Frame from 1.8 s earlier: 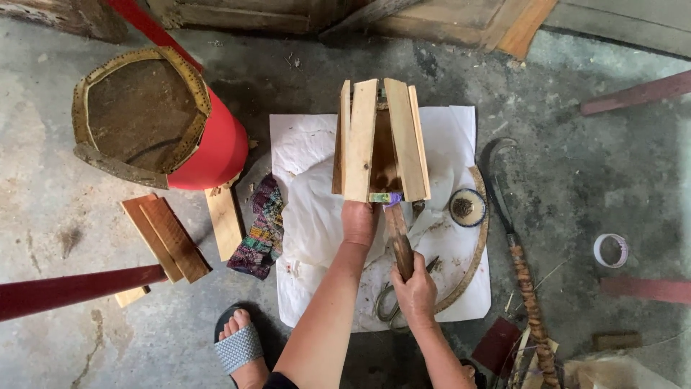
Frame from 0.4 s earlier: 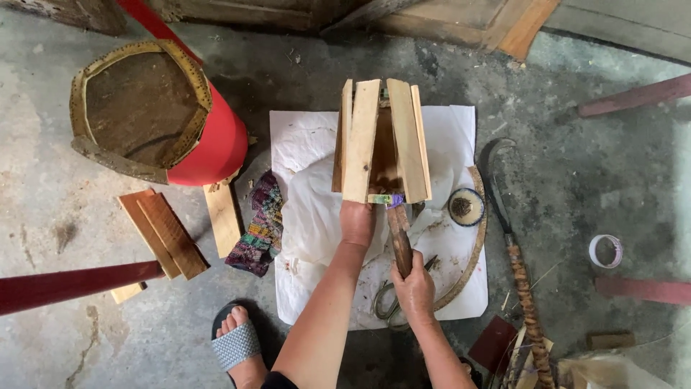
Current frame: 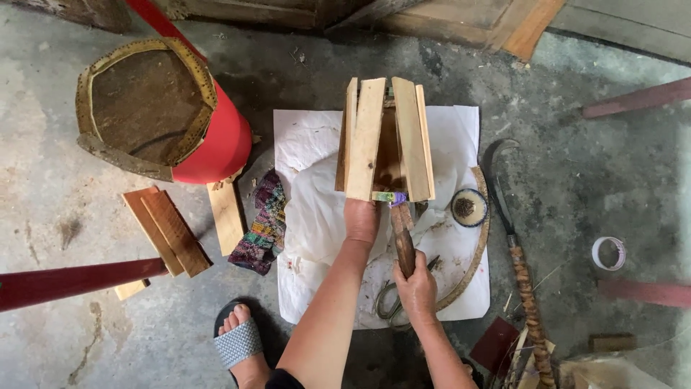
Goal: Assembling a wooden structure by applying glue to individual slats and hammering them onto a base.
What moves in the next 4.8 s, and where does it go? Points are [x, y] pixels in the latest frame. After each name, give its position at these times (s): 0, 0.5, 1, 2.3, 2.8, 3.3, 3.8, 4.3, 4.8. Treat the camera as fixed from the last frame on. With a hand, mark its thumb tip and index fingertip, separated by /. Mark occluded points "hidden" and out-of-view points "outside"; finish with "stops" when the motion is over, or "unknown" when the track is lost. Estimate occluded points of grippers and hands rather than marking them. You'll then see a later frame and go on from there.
left hand: [375, 189]/[370, 179] [376, 187]/[376, 179] [375, 187]/[375, 179] [382, 186]/[380, 177] [383, 185]/[385, 185] [380, 190]/[386, 187] [378, 186]/[385, 187] [371, 187]/[379, 189] [375, 188]/[380, 188]

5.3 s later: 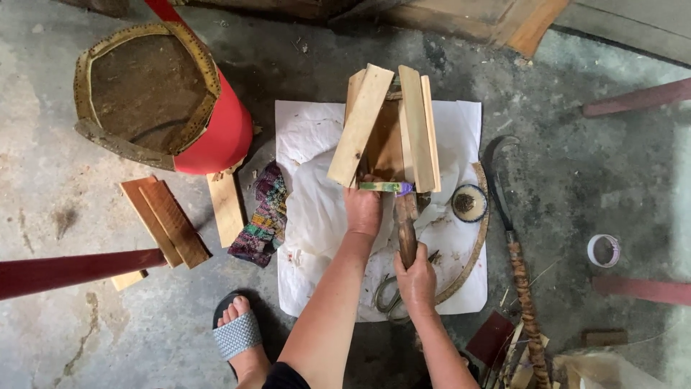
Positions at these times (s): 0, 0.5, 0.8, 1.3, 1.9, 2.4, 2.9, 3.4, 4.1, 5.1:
wooden slat bucket frame: [385, 132] [383, 131] [384, 132] [382, 127] [382, 128] [379, 131] [381, 124] [382, 121] [379, 121] [375, 117]
wooden-handled hammer: [407, 247] [406, 247] [406, 246] [409, 245] [410, 247] [404, 247] [453, 273] [433, 275] [427, 303] [427, 303]
left hand: [373, 182]/[381, 181] [376, 184]/[377, 180] [376, 183]/[378, 180] [376, 179]/[374, 177] [379, 181]/[379, 180] [375, 182]/[376, 180] [375, 187]/[376, 181] [375, 187]/[381, 174] [375, 185]/[382, 179] [327, 132]/[316, 119]
right hand: [399, 252]/[413, 247] [398, 254]/[411, 247] [399, 251]/[410, 247] [399, 253]/[413, 246] [400, 253]/[413, 248] [396, 251]/[407, 247] [435, 284]/[448, 285] [425, 281]/[443, 274] [395, 176]/[414, 161] [398, 165]/[410, 163]

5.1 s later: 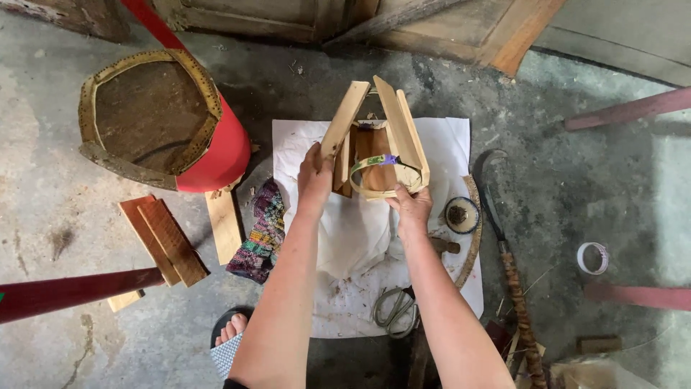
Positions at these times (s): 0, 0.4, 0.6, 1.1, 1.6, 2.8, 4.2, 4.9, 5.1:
wooden slat bucket frame: [375, 138] [381, 135] [387, 147] [370, 228] [377, 307] [373, 292] stops
left hand: [330, 153]/[318, 141] [345, 162]/[324, 143] [352, 177]/[329, 157] [336, 268]/[320, 244] [336, 351]/[322, 316] [334, 335]/[316, 310] [347, 341]/[351, 274] [341, 328]/[357, 299] [339, 327]/[354, 298]
right hand: [397, 183]/[409, 180] [408, 178]/[419, 173] [417, 179]/[426, 171] [412, 230]/[418, 224] [421, 297]/[425, 271] [400, 290]/[406, 284] [398, 305]/[414, 269] [403, 311]/[418, 274] [386, 326]/[390, 306]

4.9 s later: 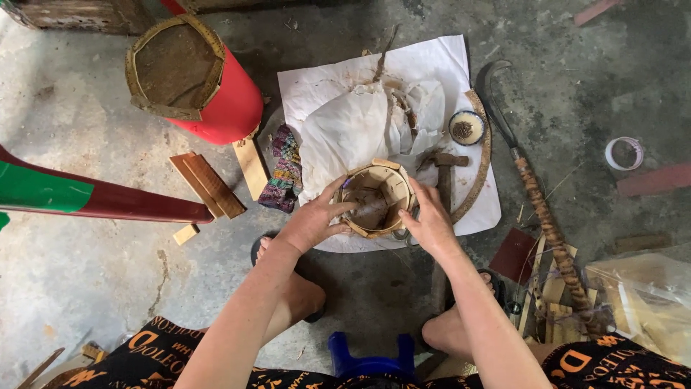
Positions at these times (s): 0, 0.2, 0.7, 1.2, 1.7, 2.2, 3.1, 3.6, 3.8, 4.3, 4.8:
left hand: [347, 231]/[357, 205] [345, 231]/[355, 206] [346, 231]/[354, 206] [346, 230]/[353, 206] [348, 232]/[351, 207] [346, 230]/[350, 187] [359, 223]/[331, 204] [359, 220]/[333, 219] [362, 220]/[333, 219] [358, 221]/[330, 219] [368, 224]/[332, 218]
right hand: [400, 213]/[410, 179] [383, 224]/[384, 205] [385, 237]/[396, 231] [394, 238]/[397, 200] [382, 243]/[382, 176] [382, 174]/[389, 152] [386, 182]/[383, 163] [388, 180]/[385, 162] [384, 202]/[395, 169] [381, 242]/[382, 234] [378, 242]/[384, 234]

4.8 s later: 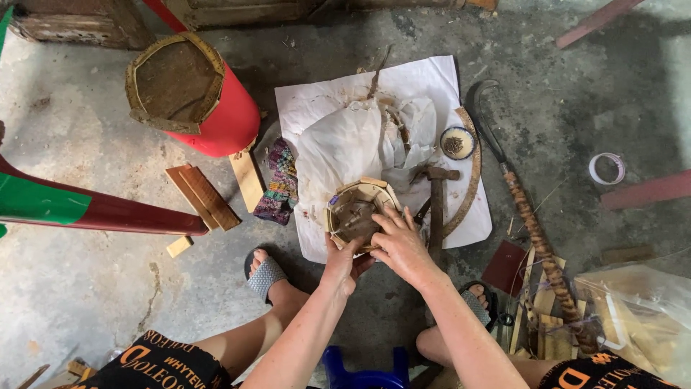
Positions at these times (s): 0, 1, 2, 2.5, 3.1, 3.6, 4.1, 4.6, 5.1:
wooden slat bucket frame: [362, 214] [363, 217] [362, 213] [360, 224] [371, 212] [384, 96] [366, 79] [364, 84] [361, 85]
left hand: [362, 236]/[326, 231] [347, 230]/[328, 228] [350, 229]/[326, 217] [353, 242]/[328, 223] [353, 245]/[344, 221] [372, 151]/[358, 132] [357, 132]/[332, 109] [357, 134]/[339, 110] [362, 138]/[353, 123]
right hand: [371, 254]/[378, 246] [382, 195]/[375, 179] [329, 210]/[330, 203] [385, 216]/[390, 195] [407, 200]/[402, 159] [419, 117]/[417, 74] [400, 102]/[396, 68] [397, 112]/[395, 82] [398, 110]/[393, 81]

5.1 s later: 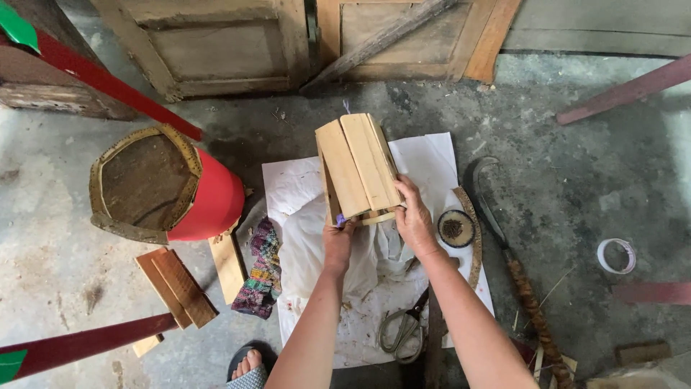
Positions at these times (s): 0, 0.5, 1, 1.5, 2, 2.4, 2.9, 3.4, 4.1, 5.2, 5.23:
left hand: [358, 221]/[348, 205] [348, 243]/[341, 237] [362, 223]/[362, 223] [362, 220]/[369, 219] [373, 242]/[371, 229] [376, 241]/[376, 229] [380, 242]/[379, 238] [367, 247]/[365, 238] [369, 247]/[372, 222] stops
right hand: [400, 206]/[395, 178] [403, 206]/[401, 177] [402, 204]/[397, 175] [403, 204]/[398, 176] [401, 204]/[398, 176] [401, 208]/[404, 177] [402, 213]/[397, 171] [474, 218]/[472, 210] [452, 239]/[456, 237] [382, 229]/[376, 222] [381, 229]/[376, 222]

